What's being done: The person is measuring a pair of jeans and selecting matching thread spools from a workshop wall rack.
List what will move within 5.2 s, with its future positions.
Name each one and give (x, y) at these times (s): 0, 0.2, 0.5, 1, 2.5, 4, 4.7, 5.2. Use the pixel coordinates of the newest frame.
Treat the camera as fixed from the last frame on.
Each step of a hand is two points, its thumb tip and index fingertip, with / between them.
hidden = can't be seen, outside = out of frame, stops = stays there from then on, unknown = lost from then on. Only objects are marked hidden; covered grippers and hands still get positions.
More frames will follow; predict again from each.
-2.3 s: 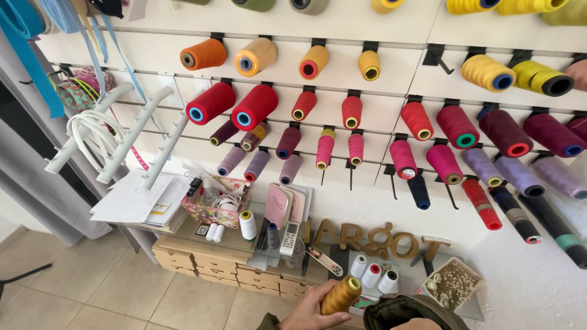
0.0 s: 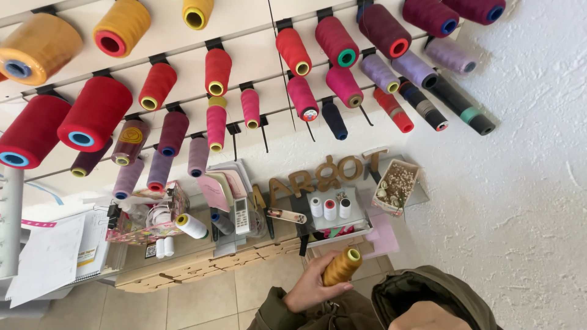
mustard yellow thread cone: (341, 267) (341, 268) (341, 269) (335, 272) (318, 237) (300, 244) (306, 249) (276, 247)
red cone stack with beige thread band: (393, 110) (393, 110) (393, 110) (393, 110) (368, 225) (387, 223) (339, 216) (297, 204)
black cone with beige thread: (424, 106) (424, 106) (424, 106) (424, 106) (424, 106) (424, 106) (424, 106) (435, 123)
left hand: (352, 288)/(351, 260) (352, 289)/(350, 258) (351, 291)/(349, 261) (345, 291)/(343, 262) (339, 238)/(335, 224) (320, 245)/(314, 226) (321, 246)/(316, 232) (287, 241)/(282, 228)

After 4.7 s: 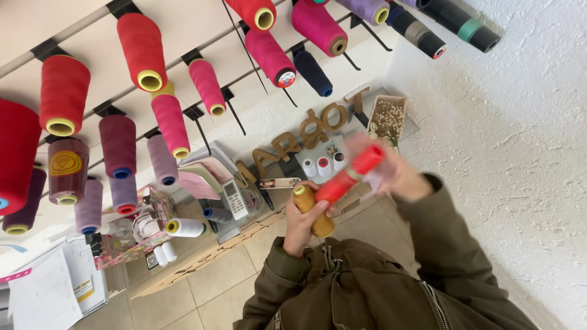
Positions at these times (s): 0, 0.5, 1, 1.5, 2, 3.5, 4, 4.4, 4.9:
mustard yellow thread cone: (312, 209) (280, 216) (292, 204) (288, 220) (304, 219) (303, 219) (292, 220) (283, 221) (288, 215)
red cone stack with beige thread band: (349, 176) (299, 176) (328, 174) (320, 193) (321, 197) (317, 197) (298, 196) (286, 195) (289, 190)
black cone with beige thread: (418, 34) (421, 31) (453, 114) (419, 144) (408, 152) (453, 128) (490, 112) (421, 33) (404, 27)
blue cone with ochre thread: hidden hidden (406, 129) (378, 166) (365, 172) (385, 159) (353, 150) (333, 151) (345, 141)
nested red and black cones: hidden hidden (388, 135) (367, 171) (354, 179) (350, 177) (320, 176) (306, 176) (318, 167)
left hand: (326, 202)/(317, 189) (290, 207)/(280, 194) (305, 195)/(299, 182) (296, 207)/(290, 194) (313, 207)/(303, 196) (307, 206)/(301, 196) (290, 205)/(287, 193) (279, 206)/(276, 195) (285, 200)/(281, 189)
right hand: (381, 190)/(363, 137) (398, 20)/(411, 7) (424, 134)/(419, 113) (392, 166)/(387, 146) (380, 174)/(375, 153) (432, 147)/(409, 122) (452, 102)/(479, 89) (398, 28)/(422, 13) (389, 117)/(375, 106)

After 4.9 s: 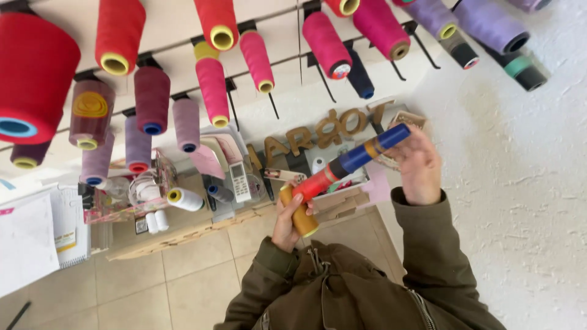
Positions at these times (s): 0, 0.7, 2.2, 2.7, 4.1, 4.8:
mustard yellow thread cone: (299, 210) (295, 224) (329, 206) (307, 206) (338, 207) (332, 214)
red cone stack with beige thread band: (314, 185) (304, 201) (420, 149) (395, 62) (393, 68) (393, 68)
blue cone with ochre thread: (374, 148) (401, 154) (363, 156) stops
black cone with mint green thread: (517, 66) (517, 66) (517, 66) (517, 66) (533, 190) (479, 204)
plain black cone: hidden hidden hidden hidden (479, 161) (431, 196)
yellow cone with pink thread: hidden hidden hidden hidden (447, 148) (377, 197)
nested red and black cones: (338, 169) (339, 170) (480, 182) (425, 97) (419, 104) (419, 104)
left hand: (300, 195)/(296, 183) (293, 210)/(292, 197) (339, 192)/(333, 164) (314, 190)/(308, 167) (352, 192)/(354, 181) (355, 207)/(353, 186)
right hand: (428, 134)/(414, 120) (405, 158)/(414, 152) (444, 173)/(462, 157) (393, 84)/(416, 74) (501, 184)/(501, 177) (461, 206)/(448, 187)

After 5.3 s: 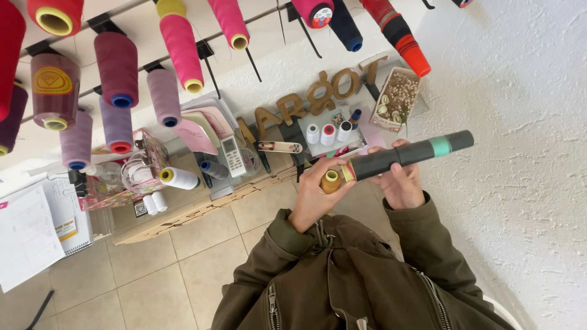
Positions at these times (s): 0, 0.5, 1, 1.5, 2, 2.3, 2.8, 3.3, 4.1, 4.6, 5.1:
mustard yellow thread cone: (330, 182) (322, 195) (311, 199) (318, 205) (308, 207) (270, 217) (256, 235) (258, 231) (261, 229) (276, 215) (274, 213)
black cone with mint green thread: (437, 147) (440, 142) (487, 137) (404, 135) (449, 117) (399, 132) (366, 132) (354, 136) (328, 134) stops
plain black cone: (378, 163) (380, 161) (421, 147) (357, 167) (345, 166) (285, 167) (257, 185) (262, 179) (269, 177) (284, 163) (332, 140)
yellow cone with pink thread: (349, 171) (343, 174) (345, 168) (329, 181) (314, 183) (286, 194) (246, 210) (249, 205) (253, 201) (268, 188) (284, 170)
left hand: (352, 181)/(344, 160) (340, 182)/(339, 166) (327, 182)/(330, 163) (337, 189)/(339, 166) (321, 188)/(326, 166) (274, 195)/(274, 173) (255, 214)/(253, 194) (257, 208)/(255, 188) (262, 206)/(260, 185) (278, 188)/(276, 171) (284, 193)/(278, 177)
right hand: (394, 164)/(395, 142) (398, 159)/(397, 138) (443, 146)/(443, 127) (369, 164)/(367, 140) (466, 121)/(472, 107) (403, 137)/(417, 121) (363, 136)/(371, 123) (349, 139)/(357, 127) (325, 139)/(333, 125) (323, 151)/(319, 146) (347, 139)/(343, 129)

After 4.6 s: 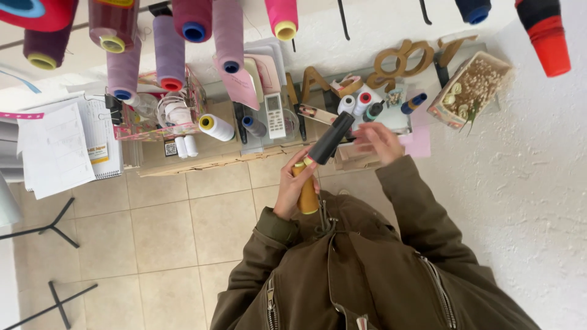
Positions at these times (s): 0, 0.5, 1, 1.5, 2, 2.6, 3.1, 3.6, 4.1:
mustard yellow thread cone: (305, 189) (303, 186) (291, 188) (280, 176) (264, 190) (270, 187) (298, 186) (320, 189) (325, 175)
plain black cone: (331, 138) (384, 122) (361, 128) (341, 140) (313, 130) (307, 124) stops
yellow cone with pink thread: (309, 162) (329, 146) (313, 148) (292, 154) (276, 154) (295, 150) (358, 121) stops
left hand: (315, 162)/(315, 143) (318, 168)/(316, 149) (305, 169)/(301, 151) (296, 170)/(283, 157) (277, 172)/(268, 160) (282, 165)/(277, 152) (292, 157)/(307, 156) (313, 171)/(330, 165) (315, 158)/(334, 151)
right hand: (368, 131)/(363, 124) (400, 124)/(398, 112) (382, 124)/(376, 114) (349, 141)/(343, 133) (309, 138)/(314, 123) (314, 154)/(318, 133) (359, 127)/(360, 113) (356, 126)/(362, 110) (406, 106)/(416, 84)

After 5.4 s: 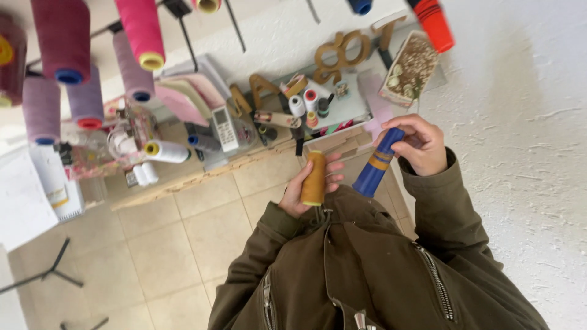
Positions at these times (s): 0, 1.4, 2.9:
mustard yellow thread cone: (314, 179) (298, 173) (323, 187)
black cone with beige thread: hidden outside (362, 177)
blue cone with ochre thread: (379, 162) (314, 167) (342, 182)
left hand: (310, 160)/(335, 155) (297, 159)/(317, 146) (323, 172)/(346, 164)
right hand: (391, 144)/(388, 125) (512, 7)/outside (365, 153)/(363, 157)

